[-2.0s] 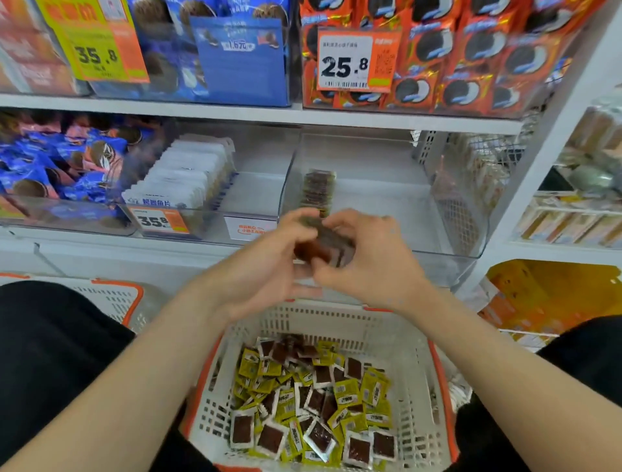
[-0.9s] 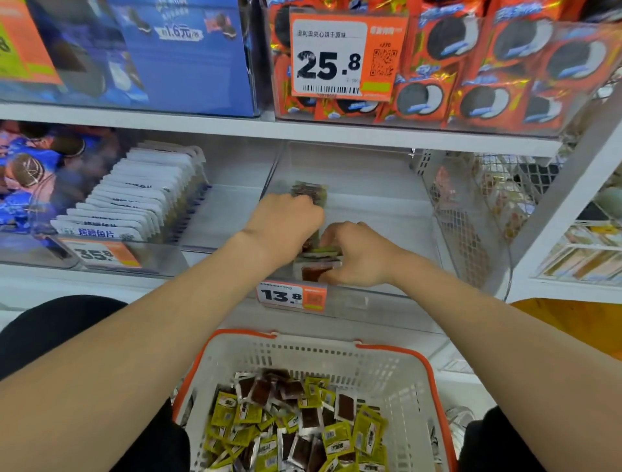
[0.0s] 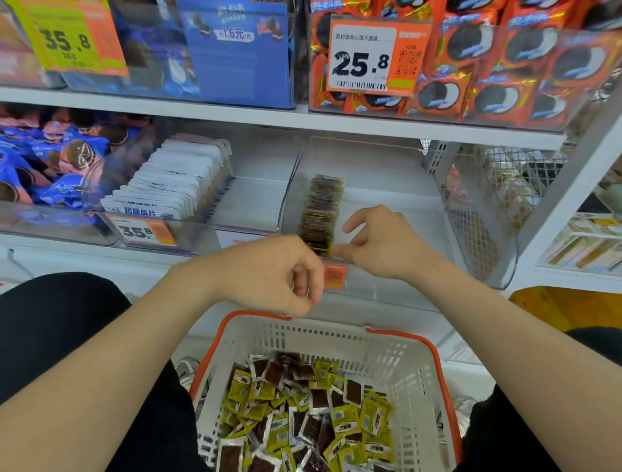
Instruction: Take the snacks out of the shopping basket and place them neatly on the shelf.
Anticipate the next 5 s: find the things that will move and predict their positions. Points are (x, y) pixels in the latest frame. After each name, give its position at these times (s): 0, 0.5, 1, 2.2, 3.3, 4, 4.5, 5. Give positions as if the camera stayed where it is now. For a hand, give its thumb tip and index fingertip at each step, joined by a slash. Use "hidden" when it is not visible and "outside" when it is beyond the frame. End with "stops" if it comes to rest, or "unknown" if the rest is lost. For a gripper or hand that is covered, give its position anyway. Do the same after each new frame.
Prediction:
stack of yellow and brown snack packets: hidden hidden hidden (305, 387) (295, 369) (292, 366) (291, 360) (269, 358)
left hand: (308, 309)/(318, 307) (247, 372)/(261, 369) (269, 380)/(287, 350) (291, 410)/(284, 385) (292, 369)/(289, 364) (292, 371)/(293, 353) (298, 348)/(301, 350) (277, 351)/(282, 356)
right hand: (330, 248)/(343, 234) (304, 374)/(298, 381) (361, 415)/(357, 388) (315, 388)/(325, 376) (317, 363)/(323, 351) (301, 367)/(296, 361) (301, 358)/(304, 354) (299, 371)/(297, 374)

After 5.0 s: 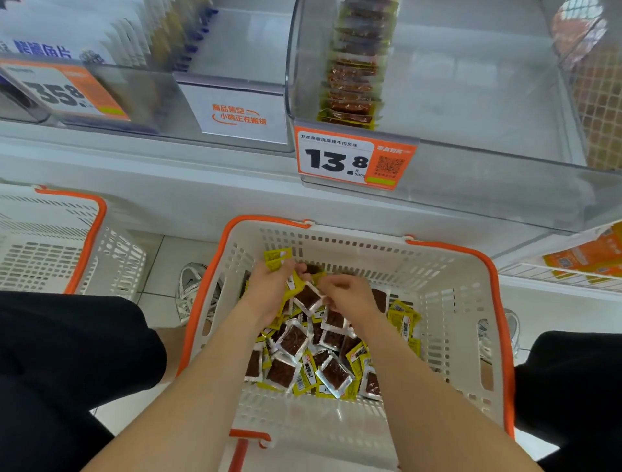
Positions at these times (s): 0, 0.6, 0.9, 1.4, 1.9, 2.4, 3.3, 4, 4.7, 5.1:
stack of yellow and brown snack packets: (284, 270) (280, 273) (282, 284) (316, 294) (310, 282) (299, 244) (499, 39) (468, 136) (437, 143) (438, 135)
left hand: (293, 262)/(299, 267) (292, 262)/(291, 260) (277, 261)/(294, 270) (315, 253)/(339, 274) (300, 234)/(328, 246) (304, 211)/(335, 183) (404, 111)/(412, 84) (383, 143)/(368, 153) (367, 131)/(382, 108) (369, 107)/(390, 52)
right hand: (319, 283)/(317, 285) (313, 301)/(317, 273) (331, 282)/(328, 264) (337, 263)/(328, 240) (350, 268)/(355, 256) (310, 275)/(320, 245) (475, 77)/(479, 22) (463, 179)/(446, 140) (421, 169)/(409, 140) (427, 175)/(399, 132)

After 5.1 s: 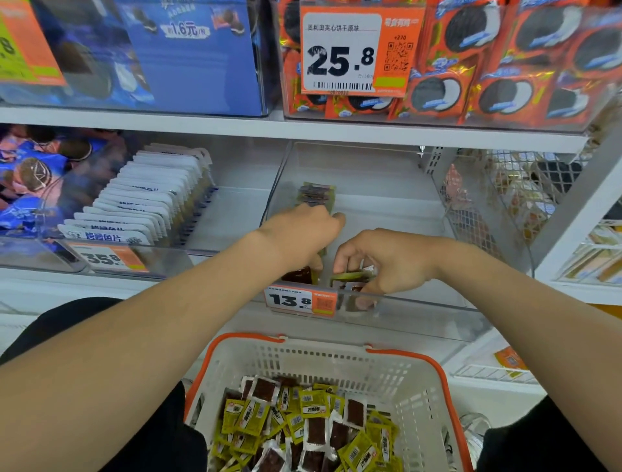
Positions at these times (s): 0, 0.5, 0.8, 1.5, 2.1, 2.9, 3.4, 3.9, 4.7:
stack of yellow and brown snack packets: (352, 284) (327, 272) (342, 281) (300, 271) stops
left hand: (315, 259)/(324, 228) (296, 271)/(295, 258) (290, 248)/(309, 249) (263, 223)/(273, 190) (276, 213)/(269, 190) (276, 221)/(270, 192) (312, 345)/(315, 346) (318, 441)/(323, 431) outside/(343, 453)
right hand: (354, 306)/(334, 276) (321, 290)/(324, 268) (341, 308)/(333, 277) (308, 283)/(331, 288) (280, 250)/(286, 241) (298, 202)/(309, 207) (344, 352)/(350, 369) (383, 425)/(385, 416) (386, 450)/(373, 433)

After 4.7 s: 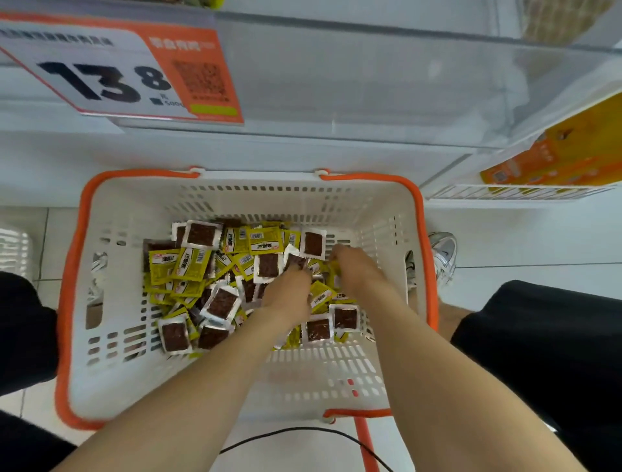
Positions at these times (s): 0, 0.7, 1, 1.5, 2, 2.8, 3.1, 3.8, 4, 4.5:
thick stack of yellow and brown snack packets: (324, 287) (319, 305) (322, 294) (281, 257) (182, 262) (214, 277) (222, 262) (243, 216) (257, 214) (247, 225)
left hand: (307, 297)/(304, 282) (301, 316)/(305, 292) (303, 328)/(306, 326) (272, 284)/(267, 264) (162, 273)/(202, 241) (200, 283)/(238, 248) (215, 301)/(246, 238) (237, 225)/(233, 154) (238, 234)/(261, 184) (186, 155)/(217, 156)
right hand: (347, 275)/(334, 261) (360, 302)/(335, 273) (336, 288)/(329, 278) (287, 243)/(288, 237) (206, 247)/(191, 200) (269, 238)/(200, 225) (248, 234)/(195, 182) (279, 209)/(274, 220) (313, 191)/(308, 217) (273, 194)/(261, 157)

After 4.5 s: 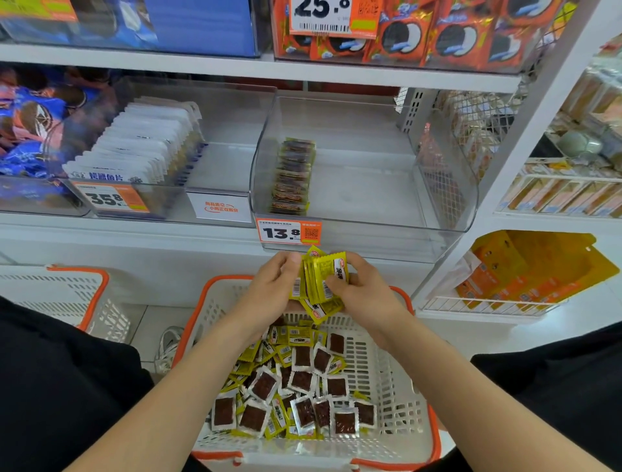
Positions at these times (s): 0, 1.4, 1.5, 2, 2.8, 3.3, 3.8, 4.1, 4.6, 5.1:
thick stack of yellow and brown snack packets: (322, 282) (306, 280) (297, 276) (310, 291) (325, 284) (327, 272) (319, 190) (324, 149) (340, 159) (339, 155)
left hand: (303, 256)/(312, 257) (308, 277)/(309, 263) (299, 274)/(298, 263) (312, 278)/(331, 274) (320, 264)/(351, 271) (343, 267)/(365, 256) (347, 168)/(344, 162) (311, 114)/(341, 137) (328, 178)/(341, 148) (345, 170)/(343, 152)
right hand: (330, 274)/(326, 260) (330, 308)/(324, 301) (343, 291)/(338, 295) (319, 280)/(315, 262) (309, 313)/(312, 236) (302, 303)/(321, 214) (293, 216)/(350, 112) (304, 164)/(322, 123) (338, 174)/(350, 136) (338, 153)/(345, 139)

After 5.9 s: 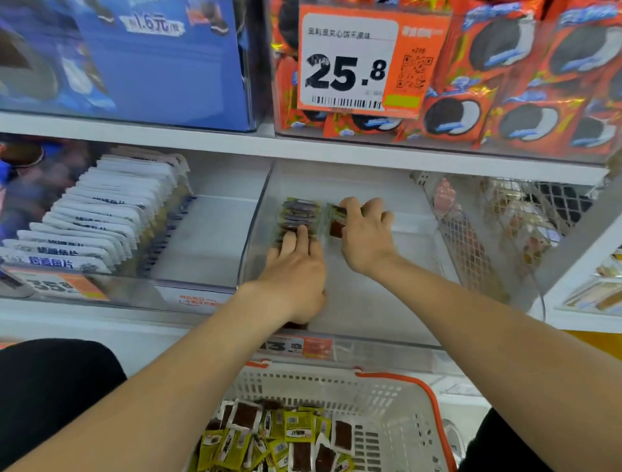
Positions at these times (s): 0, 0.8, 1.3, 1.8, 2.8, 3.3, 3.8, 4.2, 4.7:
thick stack of yellow and brown snack packets: (339, 221) (335, 223) (336, 236) stops
brown snack packet with silver edges: (245, 417) (245, 417) (245, 417) (245, 417) (258, 418) (280, 400) (250, 417) (250, 417) hidden
small bunch of silver-edged brown snack packets: hidden hidden hidden hidden (345, 435) (345, 442) (334, 466) outside (331, 441)
left hand: (316, 287)/(311, 236) (323, 284)/(329, 264) (257, 458)/(241, 471) (223, 464)/(234, 434) (258, 433)/(248, 410) (278, 414)/(279, 392) outside outside (276, 471)/(283, 433)
right hand: (353, 239)/(346, 213) (352, 221)/(369, 218) (319, 458)/outside (317, 434)/(302, 416) outside/(344, 439) outside/(337, 452) outside/(343, 417) outside/(334, 457) (334, 448)/(326, 428)

